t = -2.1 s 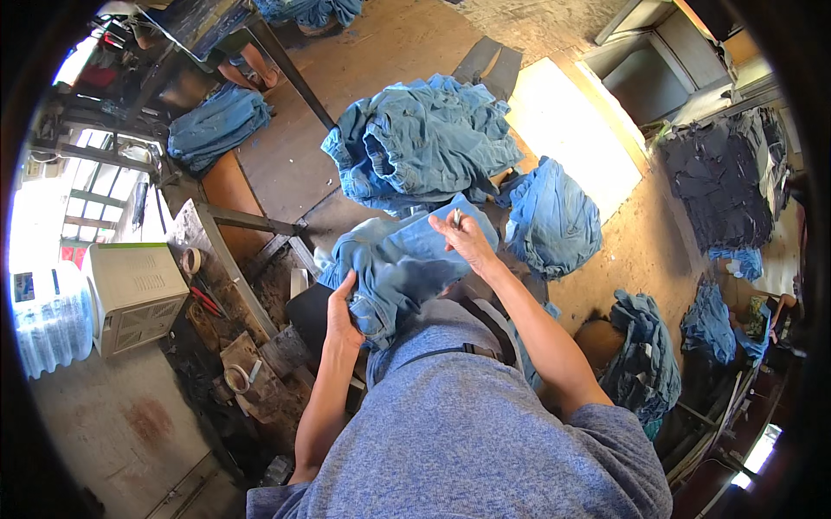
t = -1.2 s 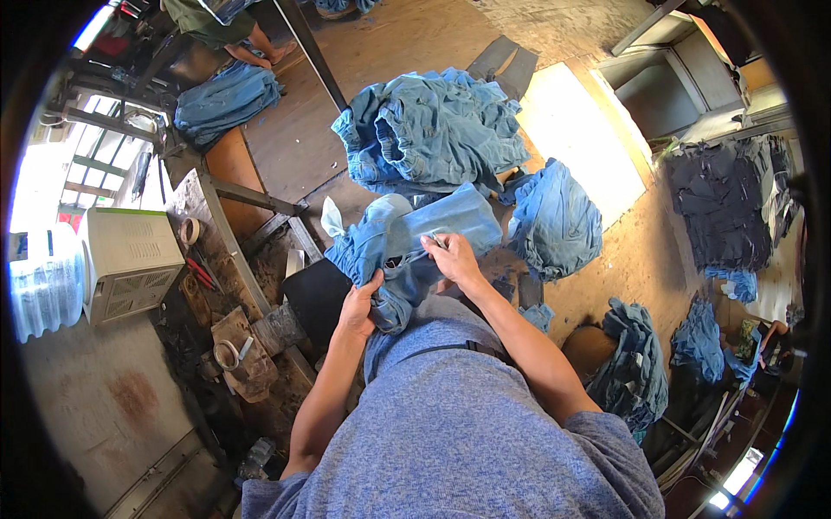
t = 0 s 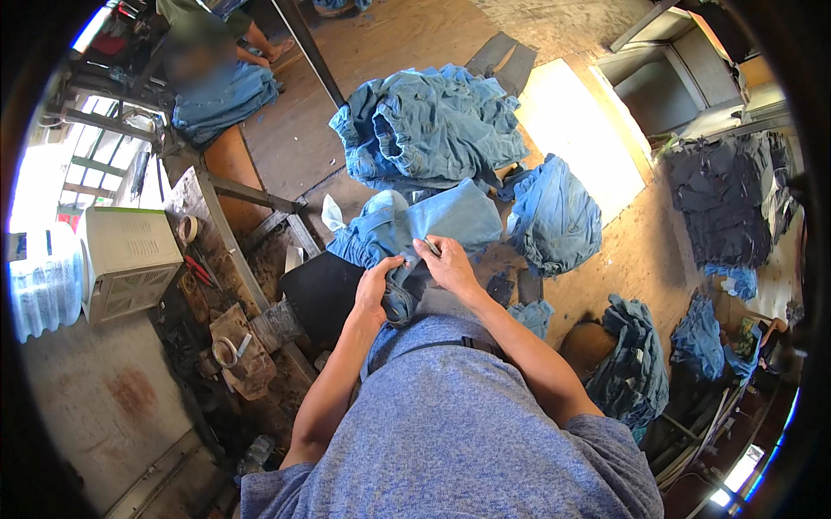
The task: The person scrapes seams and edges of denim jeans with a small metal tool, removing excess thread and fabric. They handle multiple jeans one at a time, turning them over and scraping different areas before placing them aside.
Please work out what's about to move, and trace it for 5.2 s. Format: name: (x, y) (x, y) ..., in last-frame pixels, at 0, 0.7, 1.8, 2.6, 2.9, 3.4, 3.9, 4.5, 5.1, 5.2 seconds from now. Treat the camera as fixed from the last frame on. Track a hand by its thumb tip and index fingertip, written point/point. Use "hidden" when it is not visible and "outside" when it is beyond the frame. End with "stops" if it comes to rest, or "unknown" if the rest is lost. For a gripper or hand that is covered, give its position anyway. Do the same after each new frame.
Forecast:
small metal scraping tool: (432, 248) (434, 248) (422, 240) (416, 234) (411, 241) (407, 242) (408, 242) (412, 243) (414, 240) (426, 231)
right hand: (415, 240)/(428, 255) (417, 242)/(436, 257) (402, 254)/(406, 259) (398, 241)/(409, 257) (392, 252)/(401, 262) (392, 254)/(400, 260) (393, 252)/(404, 263) (395, 254)/(405, 260) (398, 255)/(408, 253) (410, 239)/(420, 232)

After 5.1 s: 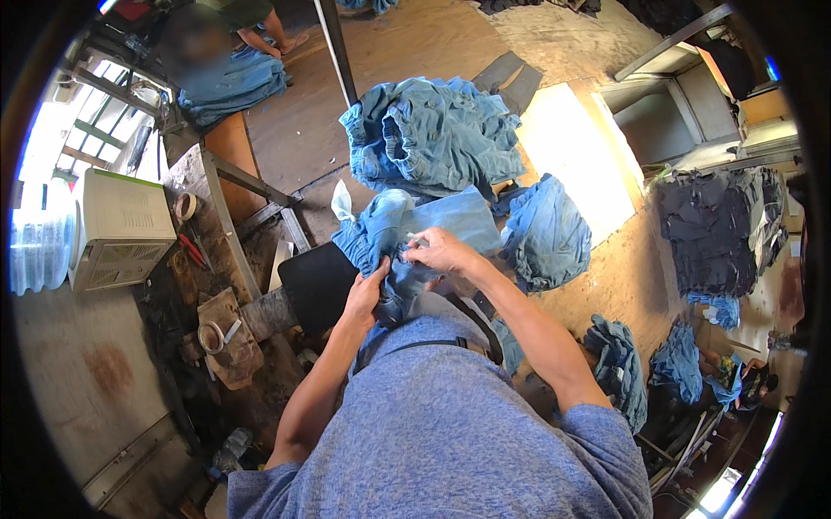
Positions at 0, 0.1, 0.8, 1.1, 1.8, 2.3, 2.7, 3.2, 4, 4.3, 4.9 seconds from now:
blue denim jeans: (400, 236) (401, 238) (395, 241) (395, 240) (395, 242) (395, 242) (395, 242) (395, 243) (417, 238) (425, 232) (424, 228)
small metal scraping tool: (417, 240) (430, 232) (411, 253) (416, 245) (412, 242) (416, 238) (420, 239) (413, 239) (463, 203) (494, 199) (466, 222)
left hand: (385, 257)/(390, 258) (386, 258)/(392, 260) (386, 288)/(389, 267) (387, 286)/(390, 266) (383, 289)/(390, 273) (382, 288)/(391, 272) (380, 286)/(390, 271) (378, 287)/(391, 272) (402, 234)/(409, 240) (413, 228)/(418, 233) (431, 239)/(433, 244)
right hand: (401, 253)/(410, 252) (414, 238)/(423, 233) (408, 253)/(416, 247) (417, 246)/(423, 241) (418, 246)/(419, 236) (418, 236)/(428, 230) (429, 240)/(414, 238) (421, 231)/(409, 231) (463, 199)/(453, 206) (474, 199)/(475, 207) (454, 216)/(459, 234)

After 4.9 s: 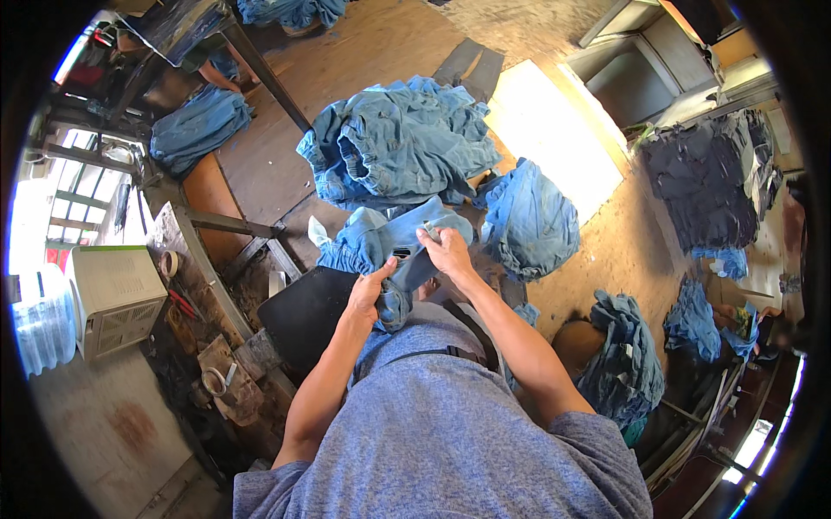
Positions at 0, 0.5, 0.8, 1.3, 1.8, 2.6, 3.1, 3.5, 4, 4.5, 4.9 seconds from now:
small metal scraping tool: (431, 232) (427, 239) (429, 240) (430, 240) (417, 242) (421, 242) (416, 244) (415, 247) (418, 247) stops
left hand: (394, 259)/(400, 262) (396, 250)/(402, 258) (388, 254)/(398, 261) (390, 260)/(396, 260) (395, 266)/(394, 257) (392, 266)/(395, 262) (397, 272)/(398, 265) (396, 272)/(398, 266) (395, 272)/(398, 270) (391, 293)/(400, 273) (389, 292)/(401, 273)
right hand: (417, 230)/(427, 245) (413, 237)/(427, 242) (412, 240)/(428, 235) (416, 238)/(433, 241) (399, 252)/(406, 261) (405, 250)/(410, 259) (403, 259)/(409, 264) (403, 259)/(412, 264) (407, 257)/(414, 260) (420, 260)/(429, 252) (420, 255)/(430, 251)

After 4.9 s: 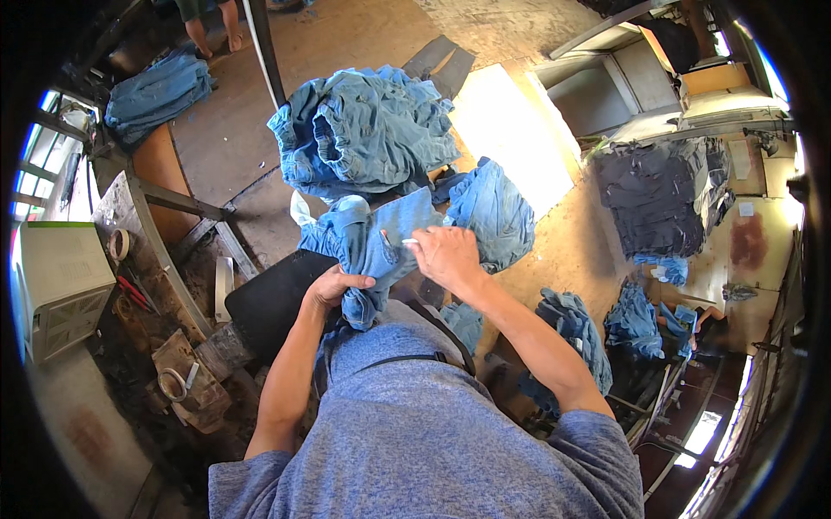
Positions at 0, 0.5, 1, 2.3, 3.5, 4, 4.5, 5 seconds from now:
blue denim jeans: (371, 241) (378, 245) (368, 251) (411, 229) (368, 128) stops
blue denim jeans: (493, 211) (493, 211) (493, 211) (493, 211) (493, 211) (494, 210) (528, 177) (480, 154)
small metal scraping tool: (410, 241) (406, 242) (399, 245) (550, 164) (470, 240) (508, 243) (579, 185) (528, 169)
left hand: (371, 283)/(379, 263) (375, 283)/(384, 264) (370, 287)/(377, 266) (367, 220)/(371, 215) (321, 241)/(316, 251) (334, 225)/(329, 229) (540, 222)/(531, 189) (493, 135)/(500, 147)
right hand: (410, 246)/(419, 242) (406, 252)/(414, 246) (407, 246)/(402, 239) (546, 157)/(547, 168) (459, 243)/(470, 245) (498, 237)/(503, 243) (561, 172)/(564, 184) (506, 177)/(525, 156)

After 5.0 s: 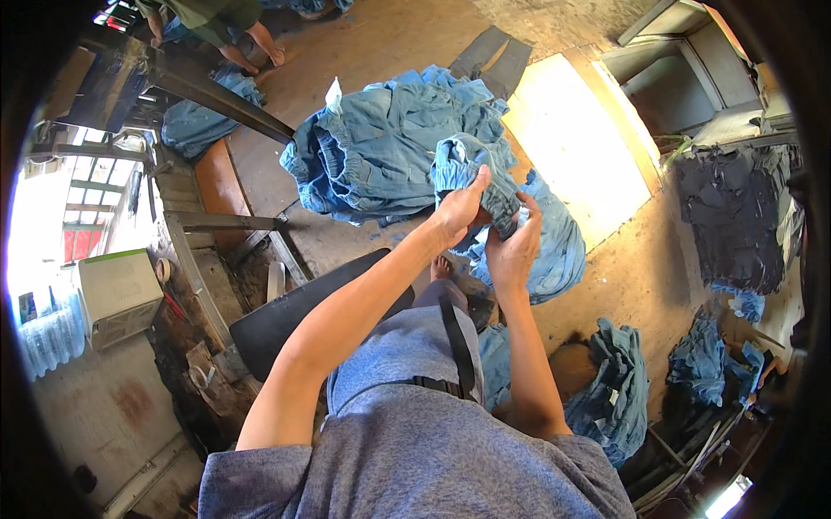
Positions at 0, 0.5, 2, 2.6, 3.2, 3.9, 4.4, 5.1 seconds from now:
blue denim jeans: (478, 188) (406, 271) (394, 275) (352, 288) (352, 303) (357, 298) (346, 308) (347, 309)
small metal scraping tool: (523, 214) (406, 336) (589, 251) (284, 321) (483, 212) (362, 288) (372, 299) (370, 296)
left hand: (481, 168)/(497, 182) (356, 245)/(378, 242) (431, 322)/(420, 277) (424, 325)/(416, 291) (315, 317)/(291, 282) (363, 260)/(361, 265) stops
right hand: (495, 225)/(517, 198) (396, 343)/(403, 328) (536, 225)/(556, 221) (293, 327)/(282, 318) (454, 219)/(467, 218) (362, 287)/(358, 278) (374, 300)/(368, 292) (373, 294)/(368, 285)

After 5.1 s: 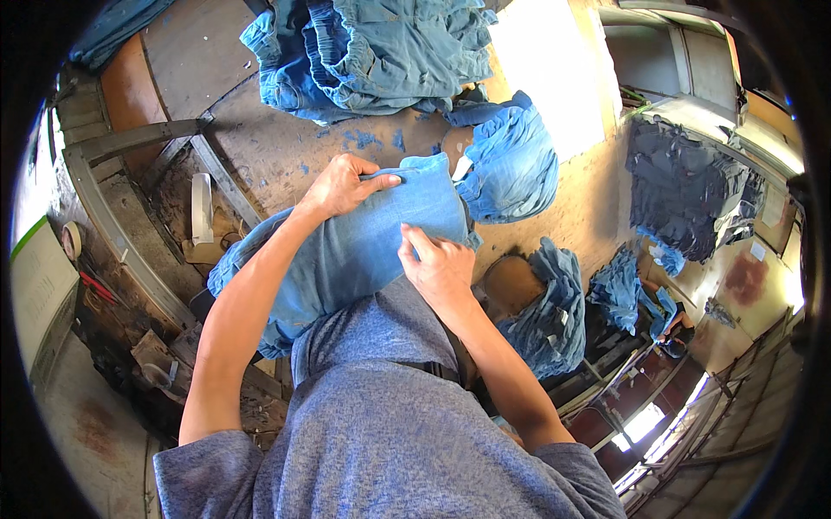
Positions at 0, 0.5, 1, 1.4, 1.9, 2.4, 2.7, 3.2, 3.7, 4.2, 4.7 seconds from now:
blue denim jeans: (356, 249) (351, 250) (355, 249) (356, 249) (356, 250) (356, 249) (356, 249) (344, 245) (330, 252) (323, 249) (321, 251)
small metal scraping tool: (409, 239) (402, 224) (404, 224) (407, 226) (409, 225) (410, 225) (403, 228) (480, 237) (364, 273) (319, 281) (312, 285)
left hand: (399, 182)/(379, 185) (399, 182)/(377, 187) (399, 182)/(380, 184) (400, 181)/(379, 187) (399, 180)/(378, 187) (401, 179)/(380, 186) (400, 177)/(380, 184) (328, 226)/(318, 192) (315, 238)/(296, 221) (304, 245)/(287, 232) (307, 232)/(291, 231)
right hand: (410, 236)/(407, 225) (404, 225)/(403, 218) (404, 222)/(400, 215) (400, 222)/(399, 214) (401, 222)/(400, 213) (400, 222)/(401, 213) (403, 223)/(403, 214) (477, 233)/(471, 227) (355, 269)/(355, 260) (313, 274)/(311, 266) (311, 279)/(309, 274)

